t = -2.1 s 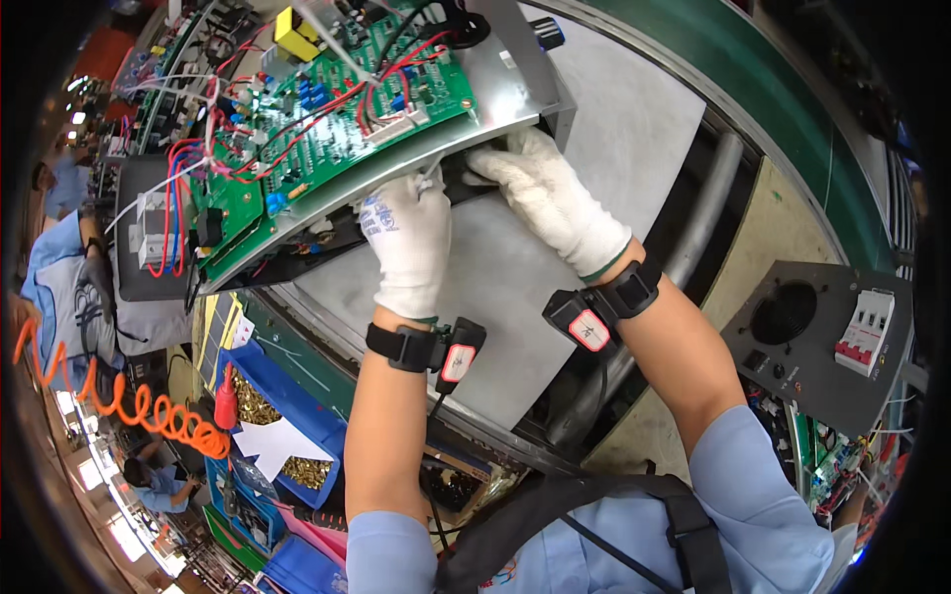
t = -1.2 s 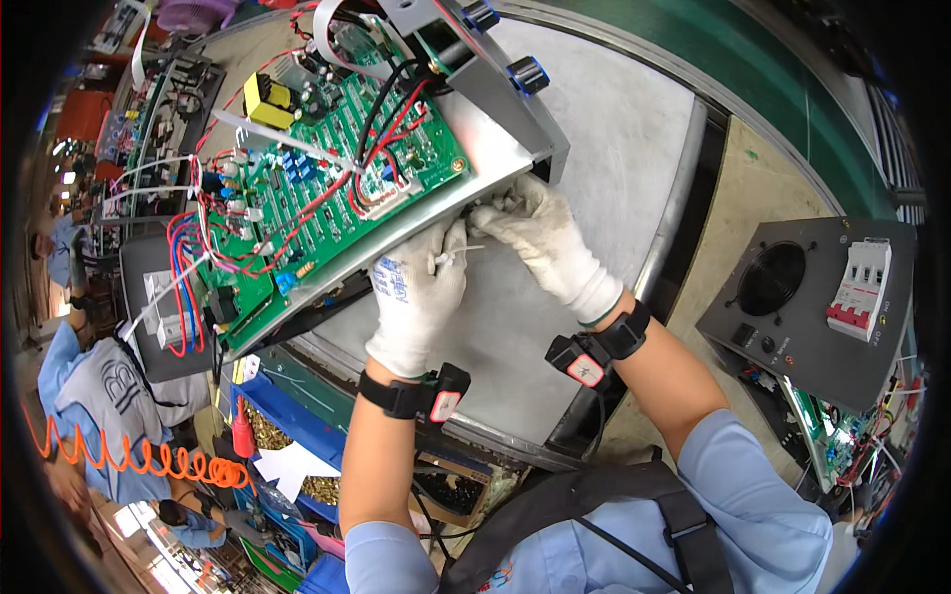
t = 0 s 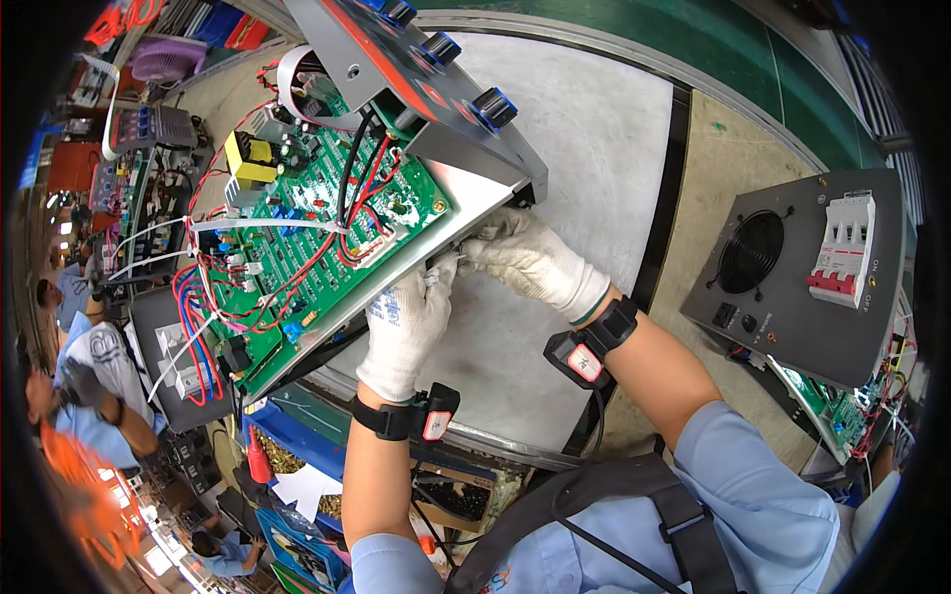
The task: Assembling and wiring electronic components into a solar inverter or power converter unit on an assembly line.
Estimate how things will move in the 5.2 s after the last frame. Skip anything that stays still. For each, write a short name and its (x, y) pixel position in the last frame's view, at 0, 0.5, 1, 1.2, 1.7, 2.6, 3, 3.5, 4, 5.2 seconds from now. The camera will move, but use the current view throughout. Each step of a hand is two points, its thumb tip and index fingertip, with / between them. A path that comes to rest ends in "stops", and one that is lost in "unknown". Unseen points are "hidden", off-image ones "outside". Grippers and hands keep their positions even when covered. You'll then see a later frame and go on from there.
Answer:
inverter chassis with green circuit board: (810, 319) (810, 319) (810, 319) (810, 319) (818, 330) (787, 282) (811, 279) (790, 342) stops
white zip tie: (450, 261) (445, 247) (477, 256) stops
left hand: (447, 261)/(428, 234) (442, 242)/(415, 226) (479, 320)/(458, 301) (562, 422)/(562, 412) (772, 295)/(755, 241) (477, 555)/(478, 550) (427, 554)/(357, 556) outside outside outside
right hand: (469, 242)/(453, 232) (492, 247)/(476, 235) (541, 315)/(516, 291) (569, 445)/(540, 386) (860, 510)/(864, 482) (832, 409)/(839, 381) (814, 391)/(835, 372) (813, 419)/(838, 397) unknown

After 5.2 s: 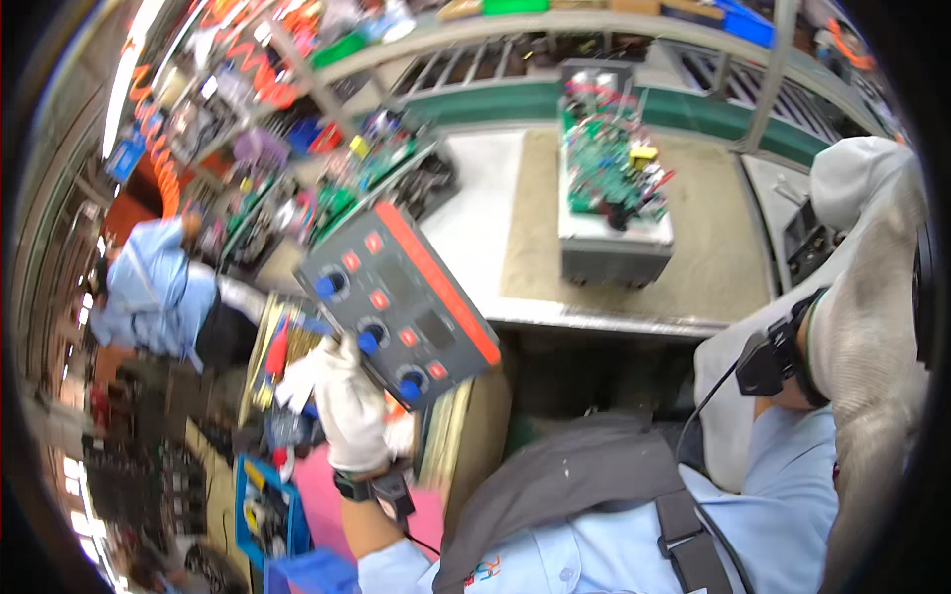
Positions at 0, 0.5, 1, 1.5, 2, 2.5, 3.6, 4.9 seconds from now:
control panel with blue knobs and ribbon cable: (398, 304) (675, 245) (610, 275) (615, 256) (615, 256) (614, 256) (614, 279) (613, 281)
left hand: (353, 355)/(353, 334) (610, 284)/(622, 260) (556, 256)/(572, 274) (536, 245)/(541, 242) (557, 232)/(577, 217) (550, 249)/(560, 238) (554, 234)/(570, 203) (569, 240)/(576, 215)
right hand: (606, 383)/(563, 280) (701, 263)/(697, 234) (650, 304)/(633, 270) (654, 200)/(645, 176) (624, 238)/(616, 216) (627, 203)/(612, 182) (618, 218)/(611, 212) (630, 235)/(611, 220)

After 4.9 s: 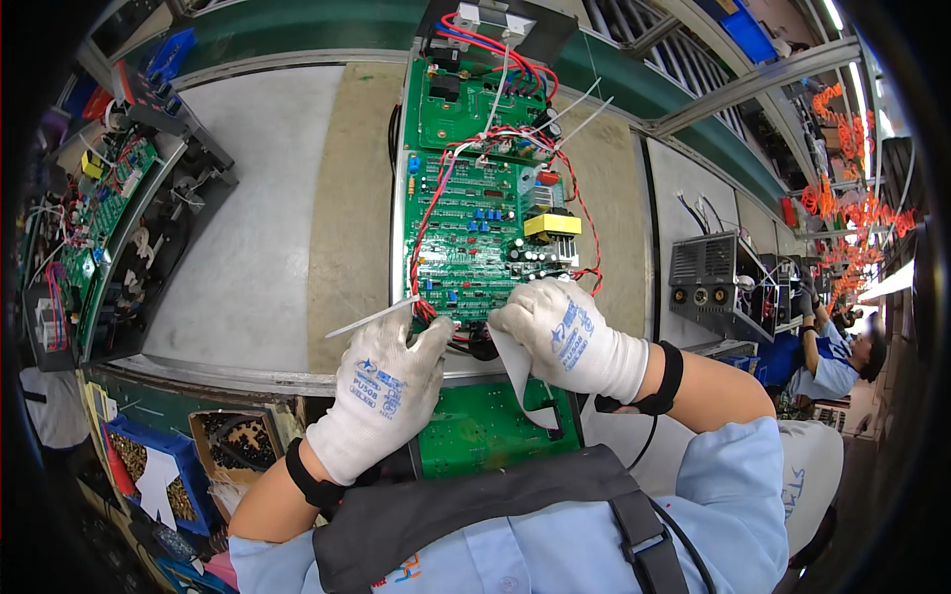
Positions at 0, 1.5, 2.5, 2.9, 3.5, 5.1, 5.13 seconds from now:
control panel with blue knobs and ribbon cable: (495, 428) (497, 425) (513, 417) (498, 418) (500, 417) (523, 341) (520, 340)
left hand: (430, 362)/(445, 324) (433, 356)/(444, 319) (445, 357)/(453, 321) (437, 345)/(441, 311) (486, 315)/(465, 305) (430, 392)/(412, 353) (434, 392)/(413, 348)
right hand: (523, 342)/(498, 321) (516, 328)/(499, 315) (504, 333)/(501, 301) (539, 274)/(530, 239) (532, 324)/(536, 299) (548, 337)/(547, 317) (553, 332)/(550, 313)

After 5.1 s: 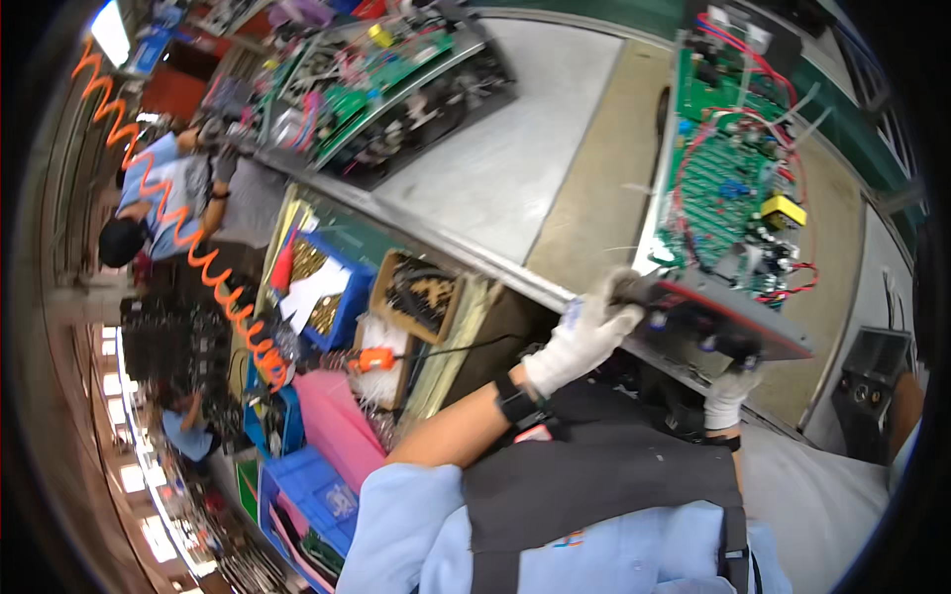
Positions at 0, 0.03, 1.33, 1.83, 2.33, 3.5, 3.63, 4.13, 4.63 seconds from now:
control panel with blue knobs and ribbon cable: (716, 319) (715, 316) (649, 364) (649, 364) (649, 364) (649, 364) (649, 364) (649, 364) (730, 313)
orange and black electric screwdriver: (357, 359) (357, 359) (357, 359) (345, 364) (337, 377) (580, 529) (580, 537) (605, 544) (647, 539)
left hand: (622, 313)/(624, 273) (626, 313)/(627, 269) (328, 311)/(336, 300) (311, 402)/(320, 395) (350, 390)/(357, 388) (521, 326)/(532, 339) (542, 339)/(547, 344) (627, 374)/(643, 320) (684, 317)/(698, 280)
right hand: (733, 352)/(740, 334) (740, 349)/(744, 331) (677, 394)/(667, 386) (400, 367)/(387, 344) (396, 394)/(396, 356) (566, 557)/(615, 519) (557, 567)/(607, 531) (555, 554)/(617, 533) (591, 550)/(643, 528)

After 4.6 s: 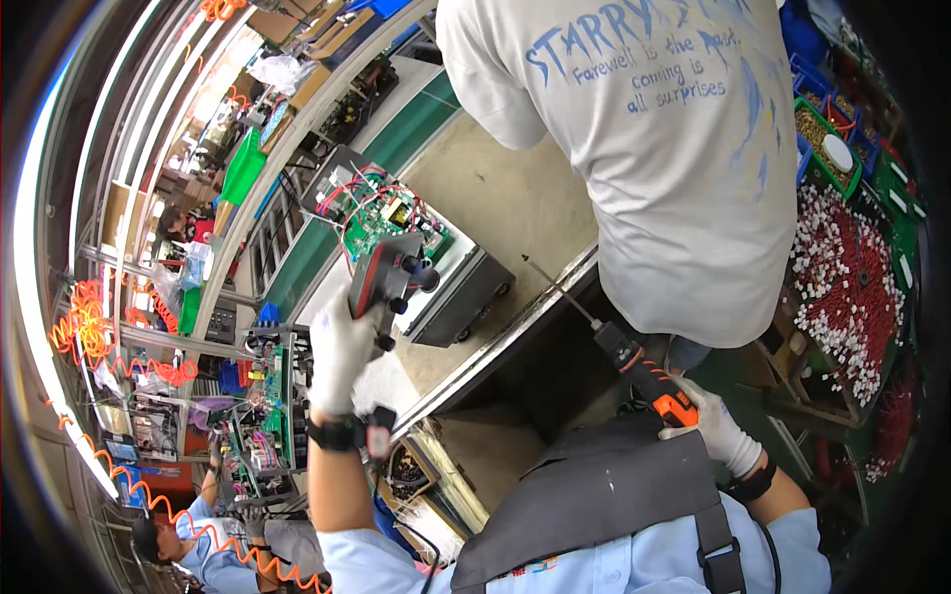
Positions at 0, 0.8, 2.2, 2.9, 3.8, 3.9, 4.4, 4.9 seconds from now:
control panel with blue knobs and ribbon cable: (389, 282) (416, 284) (419, 280) (423, 272) (412, 276) stops
orange and black electric screwdriver: (646, 374) (601, 351) (586, 358) (593, 339) (535, 457) (542, 450) (571, 430) (575, 428)
left hand: (387, 311)/(378, 296) (403, 290)/(396, 279) (409, 283)/(403, 269) (408, 274)/(392, 256) (429, 464)/(420, 450) (420, 467)/(415, 463) (436, 393)/(443, 382) (428, 383)/(444, 380)
right hand: (660, 440)/(667, 376) (627, 408)/(628, 352) (609, 385)/(603, 377) (615, 377)/(614, 365) (588, 474)/(584, 447) (592, 470)/(590, 440) (622, 462)/(606, 424) (629, 460)/(613, 416)

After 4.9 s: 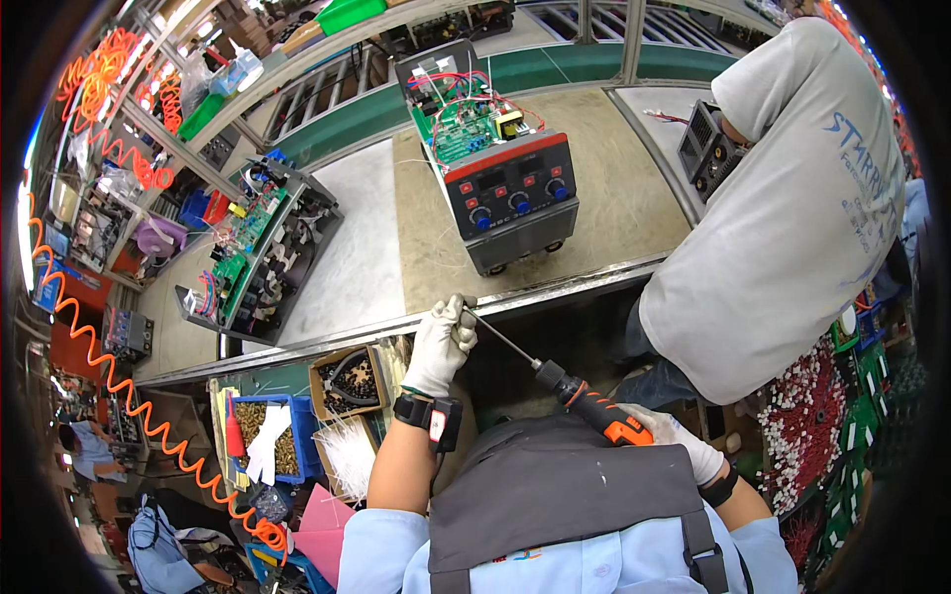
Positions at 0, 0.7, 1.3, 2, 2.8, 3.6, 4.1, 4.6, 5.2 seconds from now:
inverter chassis with green circuit board: (483, 156) (483, 156) (483, 156) (483, 156) (483, 156) (483, 156) (474, 145) (475, 154) (429, 177)
control panel with blue knobs and ribbon cable: (513, 186) (513, 186) (513, 186) (513, 186) (513, 186) (513, 186) (513, 210) (493, 249) (348, 248)
orange and black electric screwdriver: (591, 405) (579, 389) (551, 363) (538, 375) (541, 391) (297, 387) (286, 401) (303, 322) (303, 322)
left hand: (452, 298)/(467, 303) (464, 263)/(476, 272) (483, 253)/(500, 258) (463, 246)/(469, 234) (515, 379)/(540, 349) (279, 409)/(272, 398) (279, 418)/(259, 403) (443, 290)/(440, 281) (412, 300)/(368, 273)
right hand: (620, 456)/(613, 412) (605, 439)/(599, 413) (555, 417)/(567, 387) (563, 404)/(545, 405) (540, 448)/(559, 402) (583, 285)/(586, 274) (561, 201)/(577, 186) (540, 270)/(549, 207) (502, 81)/(503, 63)

